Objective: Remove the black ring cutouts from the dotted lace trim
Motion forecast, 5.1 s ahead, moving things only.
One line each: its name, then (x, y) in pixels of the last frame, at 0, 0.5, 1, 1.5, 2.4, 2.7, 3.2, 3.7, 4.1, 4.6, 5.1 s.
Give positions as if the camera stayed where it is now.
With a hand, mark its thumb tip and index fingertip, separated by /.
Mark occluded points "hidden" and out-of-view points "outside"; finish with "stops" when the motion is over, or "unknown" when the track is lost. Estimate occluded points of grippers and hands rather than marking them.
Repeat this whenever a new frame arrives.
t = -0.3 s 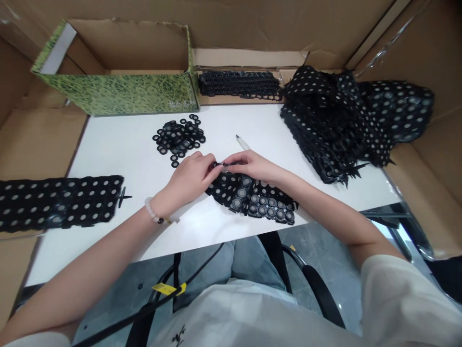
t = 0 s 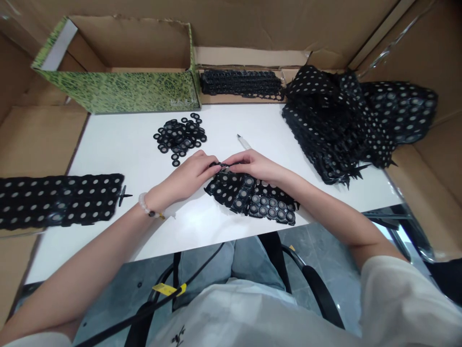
small black ring cutout: hidden hidden hidden hidden (217, 168) (208, 158) hidden hidden hidden hidden hidden
left hand: (220, 166)/(217, 173) (182, 135)/(182, 146) (219, 166)/(213, 171) (222, 166)/(220, 175) (215, 172)/(218, 178) (209, 160)/(211, 164) (170, 134)/(172, 121) (216, 163)/(213, 167) (216, 164)/(201, 164) (209, 155)/(204, 167) (172, 131)/(176, 143)
right hand: (228, 172)/(221, 168) (230, 166)/(226, 165) (231, 169)/(217, 167) (225, 171)/(225, 171) (222, 170)/(225, 171) (226, 168)/(229, 169) (224, 168)/(229, 170) (222, 162)/(226, 164) (224, 171)/(226, 169) (222, 176)/(224, 170) (227, 164)/(231, 163)

